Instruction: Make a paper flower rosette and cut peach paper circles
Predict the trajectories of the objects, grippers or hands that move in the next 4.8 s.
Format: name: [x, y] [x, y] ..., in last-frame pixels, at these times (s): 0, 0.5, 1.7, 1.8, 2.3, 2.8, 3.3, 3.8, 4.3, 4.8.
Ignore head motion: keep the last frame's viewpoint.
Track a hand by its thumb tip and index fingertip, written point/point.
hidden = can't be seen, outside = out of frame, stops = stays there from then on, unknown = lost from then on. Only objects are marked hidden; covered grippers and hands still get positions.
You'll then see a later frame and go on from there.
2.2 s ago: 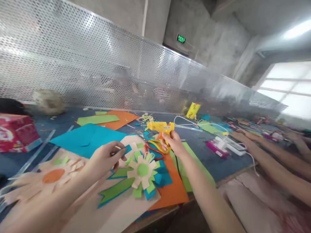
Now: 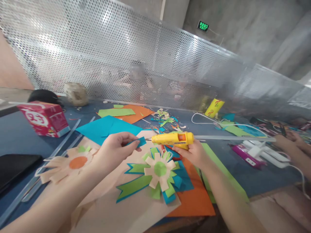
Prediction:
yellow hot glue gun: [174, 138] [174, 139] [186, 138] [186, 138] [195, 139] stops
blue paper strip: [138, 142] [137, 140] [133, 141] [132, 142] [132, 149] [142, 153] [137, 154] [135, 151] [137, 148] [127, 146]
peach, green and blue paper rosette: [160, 169] [160, 169] [160, 169] [160, 169] [162, 164] [156, 133] [152, 133] [151, 128] [157, 126] [169, 119]
left hand: [143, 141]/[139, 145] [140, 138]/[137, 142] [142, 136]/[137, 136] [142, 136]/[138, 137] [145, 138]/[139, 141] [146, 151]/[143, 153] [148, 146]/[146, 146] [146, 142]/[144, 142] [148, 140]/[144, 142] [137, 130]/[133, 132]
right hand: [173, 148]/[169, 145] [173, 148]/[169, 144] [187, 136]/[192, 140] [187, 139]/[190, 143] [172, 155]/[177, 148] [160, 121]/[164, 112] [163, 121]/[164, 116] [159, 132]/[159, 129] [162, 130]/[163, 127] [174, 124]/[175, 122]

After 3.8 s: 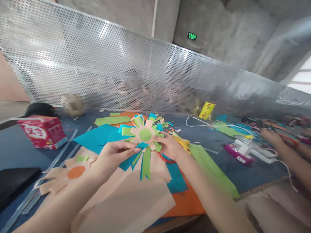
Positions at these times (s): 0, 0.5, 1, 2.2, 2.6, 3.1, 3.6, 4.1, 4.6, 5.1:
blue paper strip: [131, 157] [133, 154] [124, 153] [128, 154] [130, 155] [130, 156] [131, 156] [132, 155] [129, 155] [128, 154]
peach, green and blue paper rosette: [145, 135] [151, 132] [162, 125] [160, 126] [158, 128] [158, 129] [159, 127] [162, 125] [156, 129] [154, 130]
left hand: [141, 148]/[139, 148] [142, 146]/[139, 148] [132, 137]/[129, 140] [136, 143]/[134, 144] [137, 144]/[136, 145] [138, 145]/[136, 145] [139, 145]/[136, 146] [140, 146]/[136, 145] [138, 145]/[136, 145] [135, 143]/[135, 144]
right hand: [153, 137]/[153, 135] [156, 135]/[157, 133] [167, 129]/[168, 128] [165, 132]/[166, 126] [163, 133]/[165, 130] [163, 133]/[164, 130] [164, 131]/[164, 129] [165, 129]/[166, 128] [161, 134]/[163, 131] [160, 135]/[162, 132]

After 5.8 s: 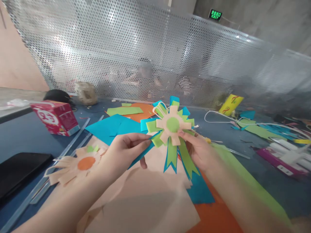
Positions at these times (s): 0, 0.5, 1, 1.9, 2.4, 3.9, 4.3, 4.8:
blue paper strip: [142, 153] [142, 153] [142, 154] [141, 153] [140, 154] [141, 159] stops
left hand: [152, 140]/[155, 140] [151, 139]/[153, 145] [151, 142]/[157, 140] [150, 141]/[155, 141] [151, 140]/[150, 149] [156, 145]/[159, 142] [156, 145]/[161, 139] [157, 146]/[160, 141]
right hand: [178, 130]/[178, 124] [176, 132]/[177, 125] [176, 132]/[176, 126] [176, 131]/[176, 124] [178, 130]/[180, 126] [177, 130]/[179, 127] [178, 130]/[181, 128] [178, 130]/[183, 130]

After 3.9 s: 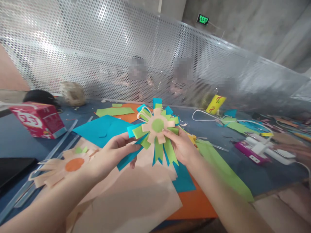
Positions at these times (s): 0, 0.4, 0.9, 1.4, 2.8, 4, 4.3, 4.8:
blue paper strip: [129, 157] [130, 156] [132, 157] [131, 156] [130, 156] [139, 136] [139, 132] [142, 132]
peach, green and blue paper rosette: [157, 126] [158, 125] [159, 125] [158, 125] [157, 126] [167, 118] [171, 114] [173, 113]
left hand: [143, 143]/[147, 140] [143, 143]/[149, 138] [145, 144]/[148, 140] [143, 145]/[149, 139] [142, 146]/[143, 143] [142, 140]/[143, 134] [140, 138]/[135, 129] [137, 135]/[137, 132]
right hand: [162, 129]/[165, 126] [163, 129]/[167, 127] [164, 129]/[169, 128] [163, 129]/[168, 129] [162, 130]/[168, 130] [171, 123]/[174, 124] [175, 120]/[178, 122] [176, 118]/[179, 118]

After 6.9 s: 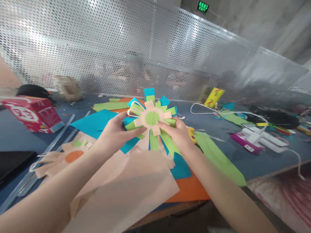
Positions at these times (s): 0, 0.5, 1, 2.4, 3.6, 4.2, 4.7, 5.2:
blue paper strip: [130, 144] [132, 141] [132, 142] [128, 145] [137, 117] [139, 115] [152, 108] [158, 110]
peach, green and blue paper rosette: [152, 118] [155, 116] [155, 116] [147, 128] [164, 109] [166, 108] [175, 106] [178, 106]
left hand: [148, 127]/[143, 115] [147, 125]/[141, 112] [138, 115]/[137, 114] [130, 115]/[134, 122] [164, 148]/[160, 139] [178, 155]/[177, 159] unknown
right hand: [157, 122]/[159, 119] [159, 120]/[161, 118] [159, 120]/[160, 117] [160, 135]/[153, 134] [168, 114]/[168, 115] [169, 114]/[169, 114] [176, 110]/[179, 111] [178, 110]/[182, 111]

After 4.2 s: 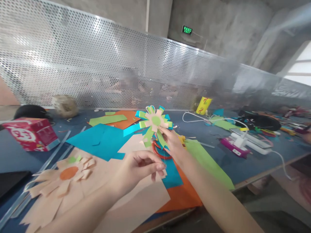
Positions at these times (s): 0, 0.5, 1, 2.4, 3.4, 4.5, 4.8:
blue paper strip: [132, 129] [144, 121] [151, 122] [146, 122] stops
peach, green and blue paper rosette: [156, 121] [166, 118] [169, 118] [167, 117] stops
left hand: [164, 165]/[164, 169] [133, 226]/[141, 209] unknown
right hand: [159, 126]/[159, 126] [166, 122]/[170, 122] [169, 121]/[173, 122] [168, 122]/[171, 122] stops

